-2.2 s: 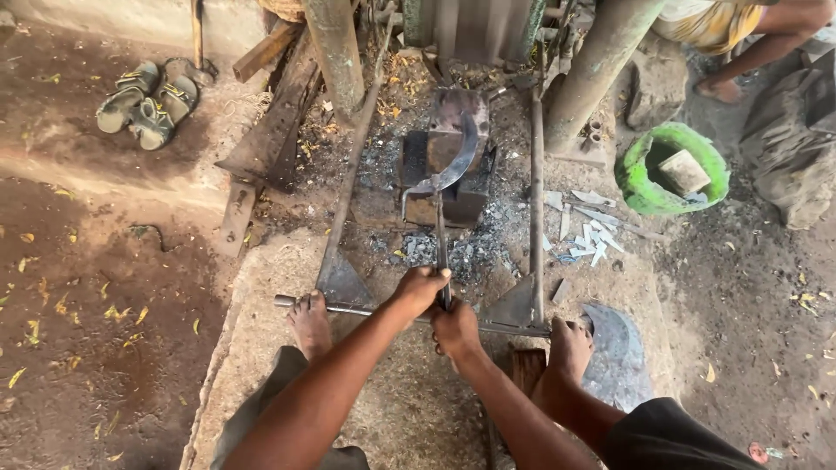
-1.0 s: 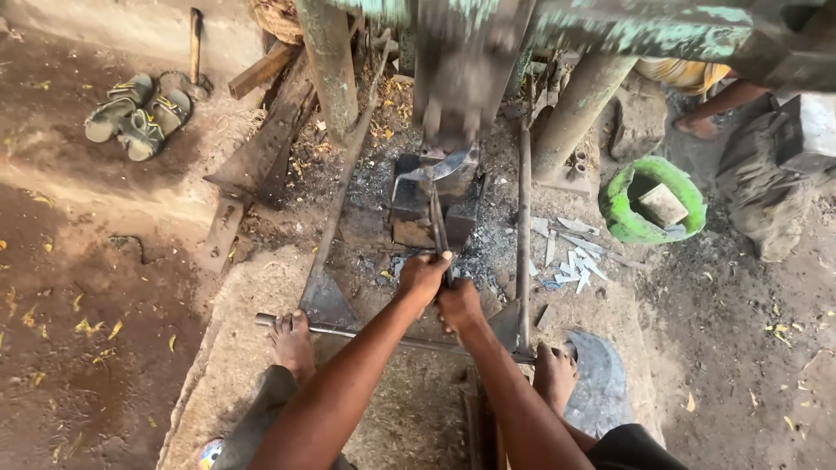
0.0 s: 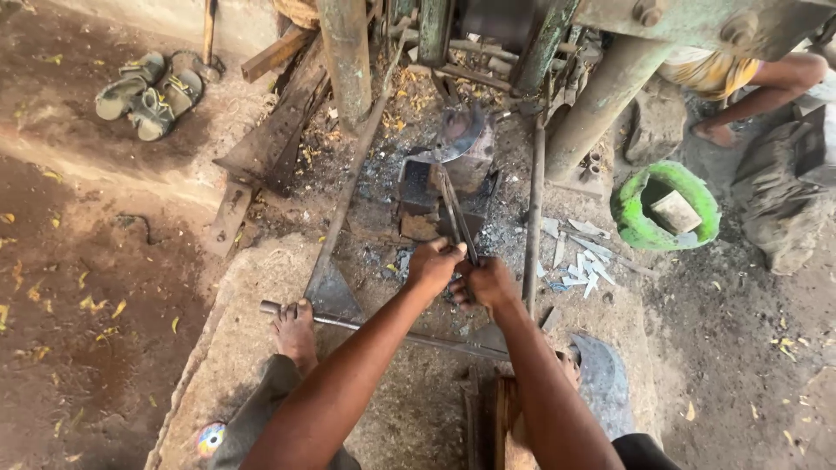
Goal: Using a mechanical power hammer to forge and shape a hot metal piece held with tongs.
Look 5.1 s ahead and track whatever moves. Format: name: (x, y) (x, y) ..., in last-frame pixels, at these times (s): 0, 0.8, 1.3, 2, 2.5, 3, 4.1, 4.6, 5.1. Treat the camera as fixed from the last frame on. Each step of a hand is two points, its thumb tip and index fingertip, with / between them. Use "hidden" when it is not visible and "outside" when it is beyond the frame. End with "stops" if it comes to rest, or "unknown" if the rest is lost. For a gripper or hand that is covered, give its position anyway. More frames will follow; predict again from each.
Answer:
long metal tongs: (456, 215) (464, 202) (457, 203) (433, 218) (425, 234) (443, 222) (434, 210) (423, 232) (438, 226)
grey curved sickle blade: (460, 144) (454, 130) (438, 139) (437, 151) (437, 161) (445, 150) (441, 146) (442, 162) (462, 161)
left hand: (464, 248)/(461, 248) (456, 244)/(443, 234) (453, 243)/(449, 241) (446, 235)/(448, 256) (434, 254)/(437, 270) (458, 237)/(456, 256) (447, 229)/(445, 244) (431, 251)/(434, 264) (442, 246)/(444, 262)
right hand: (460, 261)/(455, 276) (468, 250)/(468, 264) (464, 249)/(464, 262) (436, 283)/(434, 294) (421, 305)/(420, 315) (451, 288)/(449, 301) (442, 285)/(438, 293) (417, 299)/(417, 301) (420, 292)/(427, 292)

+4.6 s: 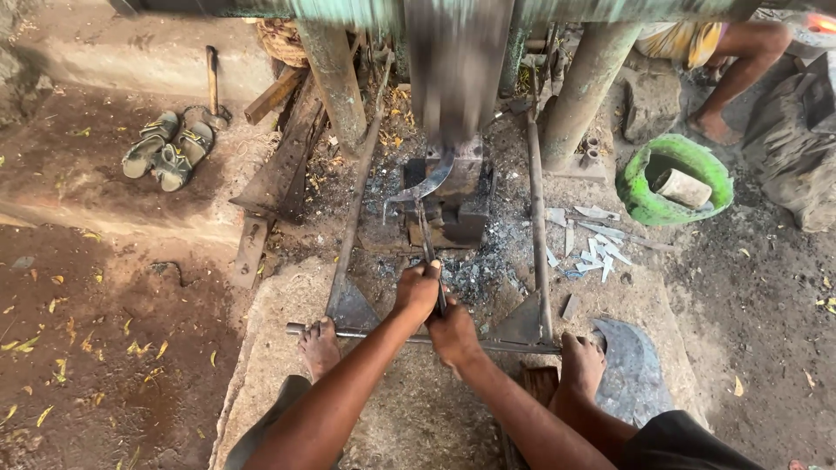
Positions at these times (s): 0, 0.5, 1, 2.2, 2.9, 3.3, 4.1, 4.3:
long metal tongs: (427, 244) (441, 236) (441, 234) (452, 212) (451, 212) (449, 220) (443, 223) (441, 225)
grey curved sickle blade: (436, 176) (456, 172) (452, 166) (451, 150) (447, 148) (451, 156) stops
left hand: (437, 262)/(443, 273) (448, 256)/(452, 271) (450, 247)/(453, 258) (478, 248)/(472, 256) (476, 244)/(473, 253) (474, 254)/(469, 265) (462, 259)/(457, 272) (458, 260)/(452, 272)
right hand: (427, 309)/(429, 311) (430, 302)/(439, 301) (441, 294)/(436, 303) (462, 269)/(464, 284) (463, 266)/(465, 277) (457, 277)/(459, 290) (447, 282)/(445, 294) (442, 282)/(441, 294)

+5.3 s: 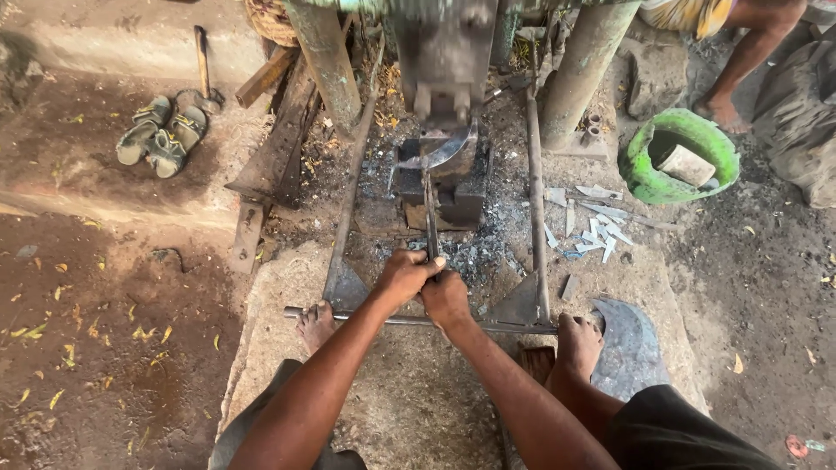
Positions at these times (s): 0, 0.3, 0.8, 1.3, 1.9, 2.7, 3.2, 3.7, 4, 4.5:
long metal tongs: (431, 219) (432, 213) (438, 203) (445, 198) (454, 190) (455, 190) (452, 195) (449, 199) (446, 199) (440, 202)
grey curved sickle blade: (447, 150) (447, 143) (447, 138) (452, 132) (444, 133) (446, 132) (451, 131) (454, 133) (454, 135) (449, 139)
left hand: (441, 262)/(439, 268) (446, 252)/(443, 260) (452, 241)/(450, 253) (463, 235)/(461, 246) (478, 226)/(476, 237) (480, 225)/(479, 235) (475, 230)/(472, 242) (467, 237)/(465, 245) (462, 237)/(459, 248) (450, 241)/(449, 251)
right hand: (426, 281)/(426, 290) (431, 273)/(428, 285) (438, 265)/(435, 278) (446, 257)/(447, 275) (464, 252)/(463, 264) (470, 251)/(469, 260) (461, 256)/(461, 268) (453, 260)/(451, 273) (447, 260)/(446, 274) (436, 262)/(435, 275)

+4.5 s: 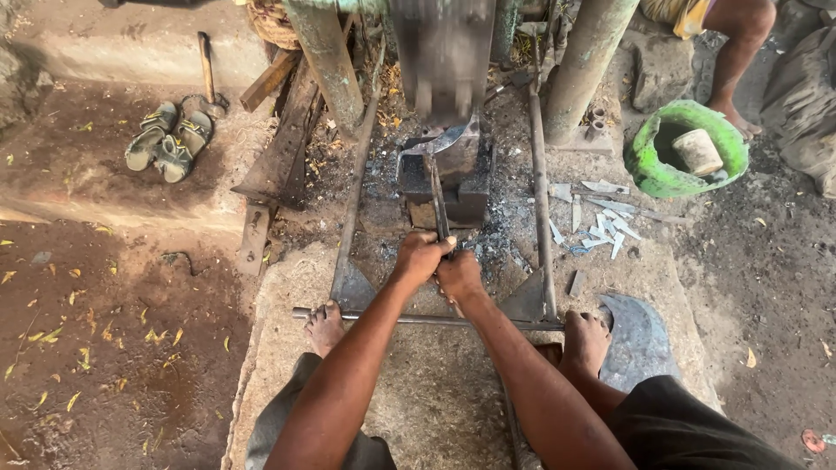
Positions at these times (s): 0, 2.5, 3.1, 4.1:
long metal tongs: (439, 202) (645, 224) (734, 199) (741, 189)
grey curved sickle blade: (447, 138) (621, 163) stops
left hand: (450, 241)/(449, 251) (459, 270)/(458, 242) (443, 224)/(439, 205) (574, 280)/(564, 257)
right hand: (436, 263)/(436, 276) (625, 248)/(626, 253) (721, 208)/(707, 211) (723, 203)/(710, 211)

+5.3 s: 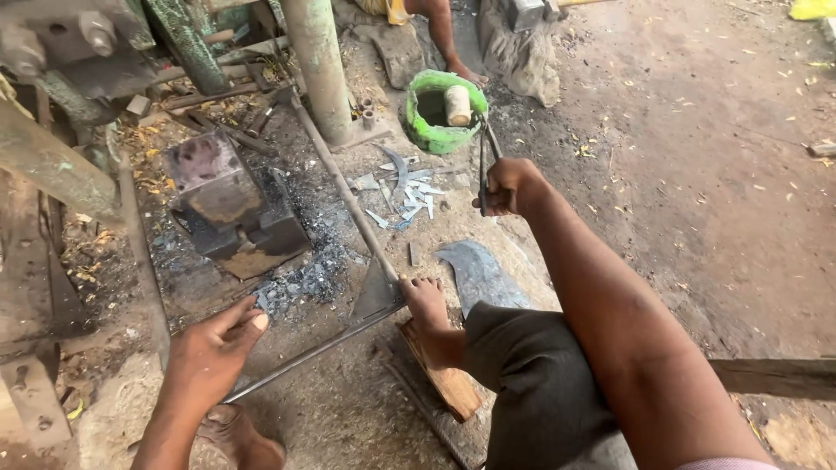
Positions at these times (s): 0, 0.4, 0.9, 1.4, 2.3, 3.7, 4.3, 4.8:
long metal tongs: (487, 154) (490, 151) hidden hidden hidden (431, 173) (427, 172) (434, 208)
left hand: (265, 325)/(250, 297) (272, 316)/(258, 289) (285, 303)/(289, 283) (324, 267)/(315, 252) (359, 281)/(354, 271) (278, 433)/(279, 392) (286, 433)/(280, 393) (344, 394)/(340, 375)
right hand: (494, 187)/(486, 184) (498, 185)/(490, 181) (430, 170)/(423, 176) (96, 325)/(93, 337) (116, 265)/(106, 271) (434, 197)/(429, 191) (425, 190)/(419, 191) (445, 152)/(447, 168)

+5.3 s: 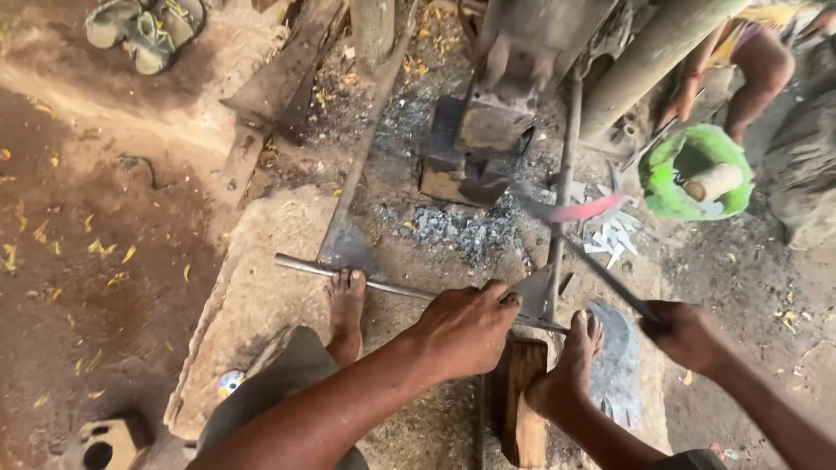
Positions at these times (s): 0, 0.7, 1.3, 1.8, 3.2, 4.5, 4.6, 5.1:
long metal tongs: (604, 274) (557, 218) (524, 209) (527, 193) (525, 196) (537, 208) (540, 214) (551, 228)
red-hot curved sickle blade: (577, 210) (545, 107) (501, 93) (499, 114) (505, 102) (513, 113) (517, 129) (515, 129)
left hand: (480, 324)/(509, 296) (487, 333)/(508, 298) (508, 328)/(519, 305) (527, 317)/(530, 308) (518, 234)/(504, 229) (550, 255)/(531, 247) (558, 259)/(535, 250) (577, 278)/(567, 278)
right hand: (638, 318)/(639, 315) (549, 269)/(549, 279) (533, 261)/(535, 258) (541, 245)/(547, 232) (516, 240)/(512, 247) (530, 265)/(529, 267) (534, 272)/(533, 275) (551, 286)/(550, 296)

